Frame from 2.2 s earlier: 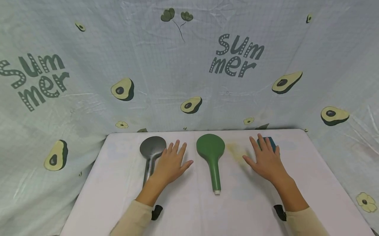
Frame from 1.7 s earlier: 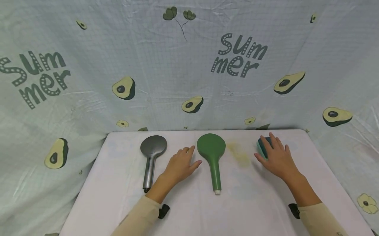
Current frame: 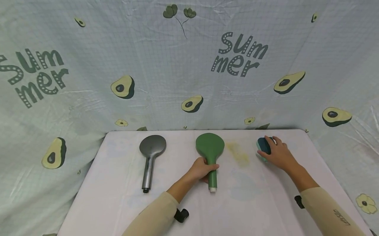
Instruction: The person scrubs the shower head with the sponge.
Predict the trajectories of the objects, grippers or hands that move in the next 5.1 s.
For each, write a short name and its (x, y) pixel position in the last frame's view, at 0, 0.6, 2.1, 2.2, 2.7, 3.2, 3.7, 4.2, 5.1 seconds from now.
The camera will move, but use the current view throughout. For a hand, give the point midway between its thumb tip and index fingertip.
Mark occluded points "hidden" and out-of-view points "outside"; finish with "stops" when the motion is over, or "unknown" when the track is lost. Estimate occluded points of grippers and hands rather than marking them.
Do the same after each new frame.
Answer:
green shower head: (210, 153) (211, 151) (207, 135) (206, 134) (206, 132) (206, 132) (211, 136) (205, 131) (207, 135)
blue and mint sponge: (266, 147) (266, 146) (246, 132) (240, 131) (210, 138) (200, 135) (210, 103) (199, 133) (209, 103)
left hand: (213, 166) (215, 162) (208, 154) (207, 153) (207, 152) (208, 154) (211, 155) (206, 153) (207, 154)
right hand: (259, 144) (260, 144) (241, 133) (234, 134) (206, 146) (198, 144) (205, 110) (197, 142) (205, 110)

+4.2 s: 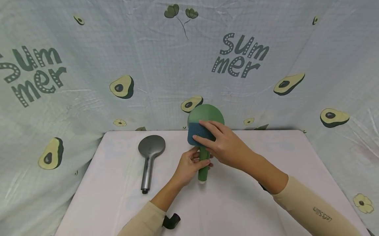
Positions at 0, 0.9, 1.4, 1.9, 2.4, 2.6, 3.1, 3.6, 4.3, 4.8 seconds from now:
green shower head: (205, 132) (208, 135) (203, 132) (204, 134) (205, 134) (200, 132) (198, 130) (200, 133) (194, 129) (197, 133)
blue and mint sponge: (201, 134) (210, 104) (198, 136) (206, 123) (217, 109) (210, 124) (208, 133) (220, 105) (205, 139) (217, 119)
left hand: (206, 153) (207, 154) (204, 153) (205, 152) (205, 154) (203, 152) (201, 151) (202, 154) (195, 145) (195, 146)
right hand: (197, 142) (206, 111) (196, 145) (203, 131) (212, 115) (206, 131) (204, 141) (215, 110) (202, 148) (214, 124)

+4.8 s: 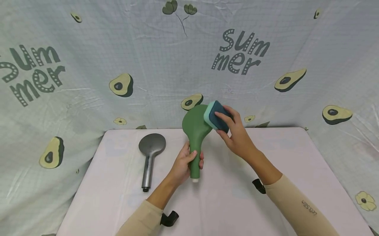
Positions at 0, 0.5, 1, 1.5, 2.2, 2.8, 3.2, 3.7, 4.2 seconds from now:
green shower head: (197, 131) (202, 134) (203, 136) (209, 135) (208, 138) (205, 135) (205, 136) (202, 134) (197, 131)
blue and mint sponge: (217, 117) (217, 107) (207, 120) (200, 137) (207, 112) (203, 138) (219, 108) (216, 122) (213, 143)
left hand: (195, 144) (201, 153) (205, 154) (205, 150) (210, 155) (206, 151) (206, 152) (203, 149) (198, 145)
right hand: (214, 123) (213, 111) (202, 128) (197, 145) (203, 121) (202, 145) (215, 118) (212, 132) (210, 151)

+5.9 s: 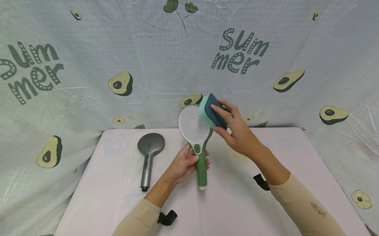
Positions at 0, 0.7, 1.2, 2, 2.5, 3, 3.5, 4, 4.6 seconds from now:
green shower head: (196, 134) (193, 128) (198, 132) (201, 133) (201, 136) (198, 136) (200, 137) (203, 129) (201, 134)
blue and mint sponge: (214, 112) (222, 122) (224, 113) (233, 117) (227, 113) (220, 118) (220, 118) (205, 140) (225, 111)
left hand: (200, 149) (192, 140) (191, 143) (191, 144) (192, 143) (190, 145) (194, 147) (196, 146) (193, 147)
right hand: (210, 119) (222, 120) (223, 112) (231, 115) (223, 119) (214, 128) (215, 127) (201, 149) (219, 120)

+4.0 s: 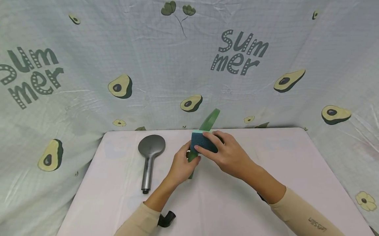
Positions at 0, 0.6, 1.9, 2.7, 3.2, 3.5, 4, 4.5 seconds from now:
green shower head: (203, 131) (201, 135) (196, 133) (201, 124) (201, 120) stops
blue and mint sponge: (205, 142) (225, 112) (235, 133) (216, 126) (210, 146) (211, 140) (214, 124) (212, 146)
left hand: (196, 148) (193, 149) (191, 136) (192, 123) (192, 119) stops
right hand: (201, 151) (219, 122) (230, 142) (211, 134) (207, 152) (208, 147) (210, 132) (208, 152)

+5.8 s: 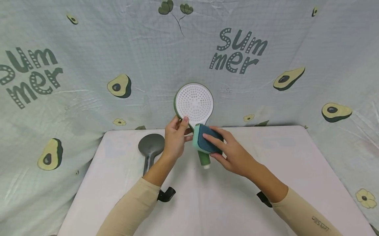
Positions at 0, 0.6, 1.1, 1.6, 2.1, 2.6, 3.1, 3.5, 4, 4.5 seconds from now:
green shower head: (196, 115) (193, 113) (194, 117) (196, 118) (190, 116) (187, 115) stops
blue and mint sponge: (207, 139) (209, 136) (212, 160) (202, 145) (209, 159) (208, 130) (213, 150) (215, 163) (196, 167) (214, 162)
left hand: (186, 116) (184, 113) (188, 117) (190, 118) (181, 117) (179, 117) (174, 114) stops
right hand: (204, 147) (208, 143) (209, 166) (201, 152) (205, 167) (207, 132) (212, 153) (211, 169) (199, 175) (213, 167)

